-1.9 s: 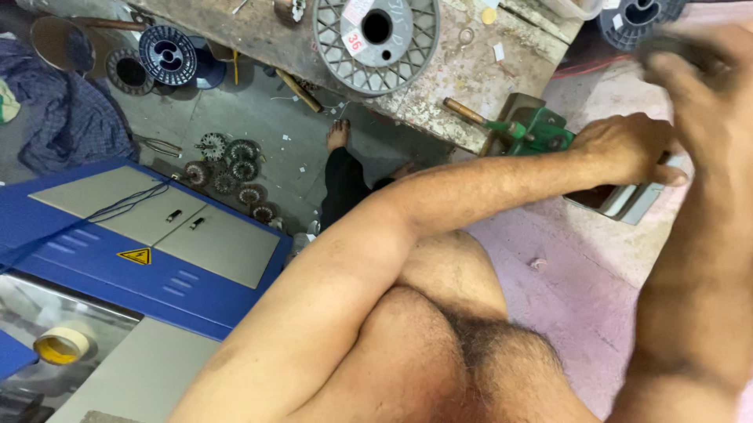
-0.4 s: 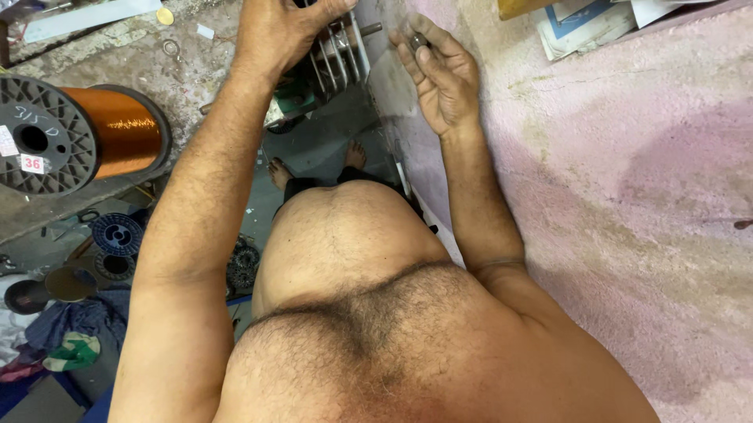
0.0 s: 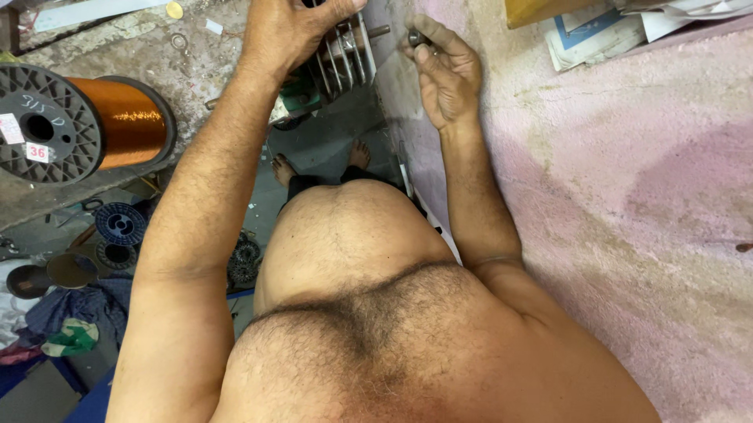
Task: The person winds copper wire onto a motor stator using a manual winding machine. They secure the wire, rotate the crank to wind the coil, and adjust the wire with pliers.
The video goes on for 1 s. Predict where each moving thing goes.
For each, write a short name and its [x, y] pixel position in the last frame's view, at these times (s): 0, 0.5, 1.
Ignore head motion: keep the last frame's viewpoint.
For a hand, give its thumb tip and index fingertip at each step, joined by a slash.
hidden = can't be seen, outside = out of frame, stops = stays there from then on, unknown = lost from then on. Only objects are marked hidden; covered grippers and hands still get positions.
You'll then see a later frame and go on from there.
small metal nut: [415, 39] [400, 27] [394, 26]
right hand: [419, 48]/[421, 19] [399, 30]/[407, 11] [395, 38]/[401, 7]

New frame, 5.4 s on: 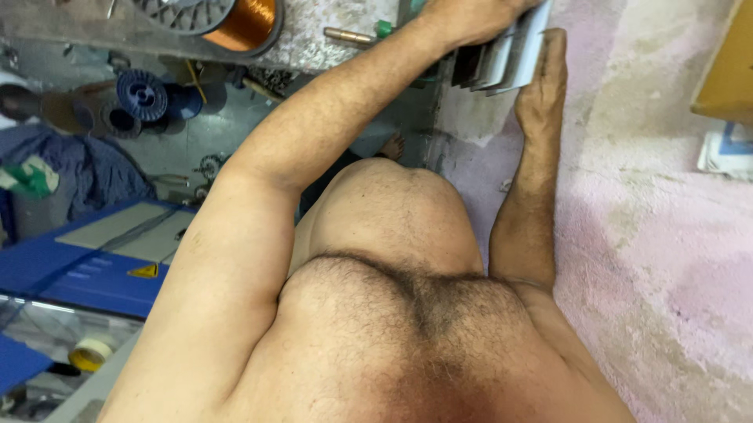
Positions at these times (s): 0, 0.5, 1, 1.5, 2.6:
coil former of stacked plates: hidden [515, 56] [521, 37] [521, 37] hidden
right hand: [538, 43]/[531, 41] [536, 30]/[521, 29] [509, 43]/[500, 35] [299, 44]/[314, 38] [114, 157]/[119, 154]

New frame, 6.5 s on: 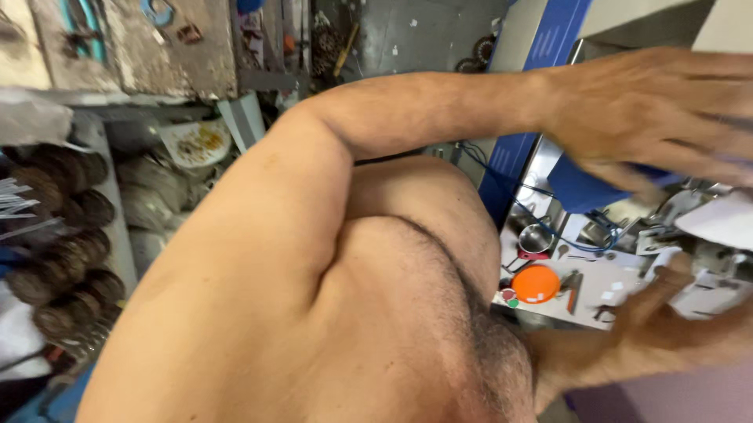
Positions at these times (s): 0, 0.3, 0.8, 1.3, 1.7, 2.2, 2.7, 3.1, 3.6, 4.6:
left hand: [626, 187]/[733, 169] [472, 116]/[509, 65] [328, 146]/[290, 109] [205, 47]/[156, 17] [187, 54]/[151, 36] [219, 51]/[196, 61] [233, 36]/[206, 50] [257, 75]/[232, 91] [299, 108]/[281, 125] outside
right hand: [671, 263]/outside [460, 139]/[487, 87] [369, 149]/[342, 109] [275, 36]/outside outside outside unknown

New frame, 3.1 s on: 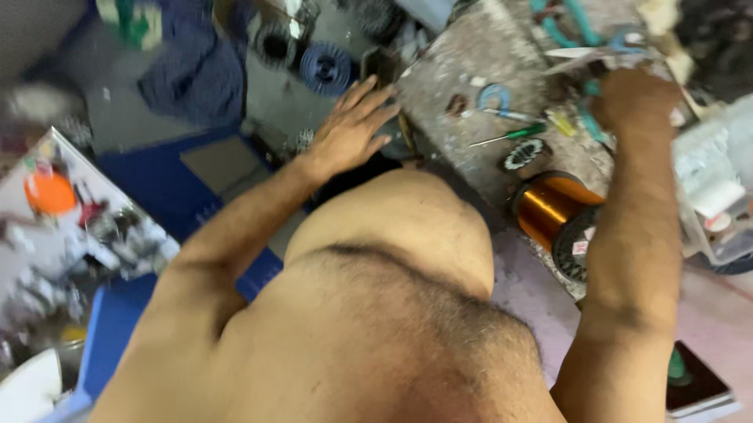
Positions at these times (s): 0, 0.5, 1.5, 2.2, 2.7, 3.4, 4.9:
teal-handled long-nose pliers: [600, 115] [606, 98] [661, 379] outside [669, 422] [664, 399] [671, 400]
coil former of stacked plates: [700, 385] [700, 385] [700, 385] [700, 385] [705, 397] [687, 394] [692, 396]
left hand: [386, 143]/[395, 110] [345, 140]/[348, 108] [442, 196]/[438, 184] outside outside outside outside/[746, 414]
right hand: [594, 107]/[613, 102] [615, 112]/[611, 117] [649, 384]/[632, 363] outside [661, 408]/[665, 398] [649, 382]/[671, 379] [651, 388]/[687, 385]

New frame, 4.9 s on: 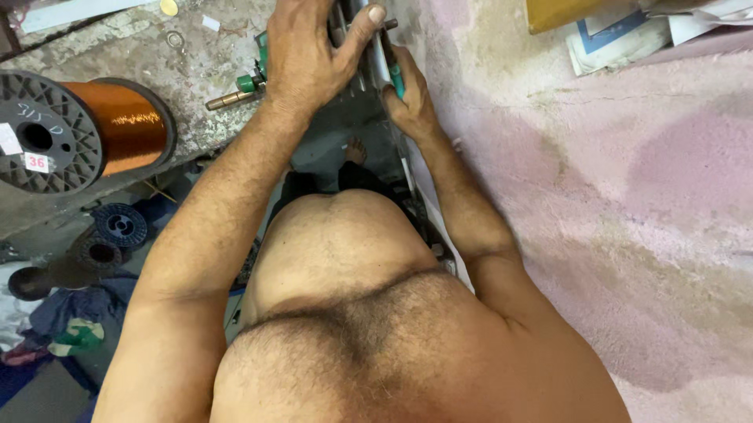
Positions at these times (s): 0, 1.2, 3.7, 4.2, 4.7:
copper wire spool labelled 36: [82, 129] [82, 129] hidden [154, 217] [350, 258]
teal-handled long-nose pliers: [394, 71] [416, 87] [243, 8] stops
left hand: [375, 15]/outside [368, 12]/outside [34, 224]/[15, 210] [134, 172]/[187, 167] [248, 268]/[250, 274]
right hand: [388, 85]/[386, 35] [386, 117]/[382, 93] unknown

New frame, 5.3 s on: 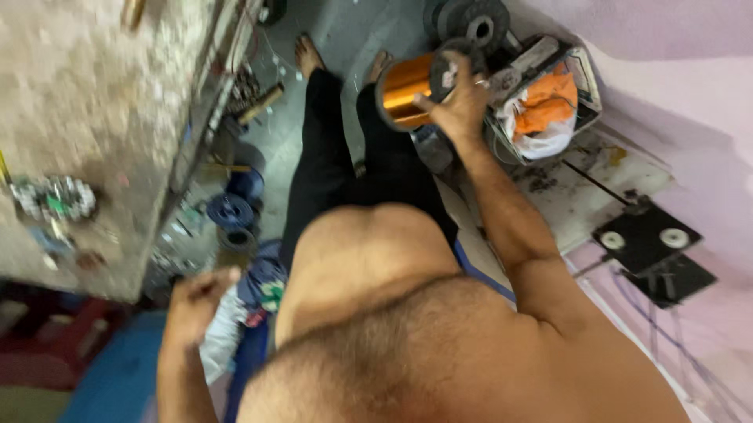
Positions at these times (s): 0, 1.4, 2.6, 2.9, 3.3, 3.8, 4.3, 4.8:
copper wire spool labelled 36: [429, 87] outside stops
left hand: [234, 276]/[235, 274] [282, 151]/[282, 152] [129, 203]/[129, 184] [73, 105]/[69, 74] outside outside unknown
right hand: [415, 100]/[445, 54] [368, 9]/outside [557, 62]/[564, 61] outside outside unknown

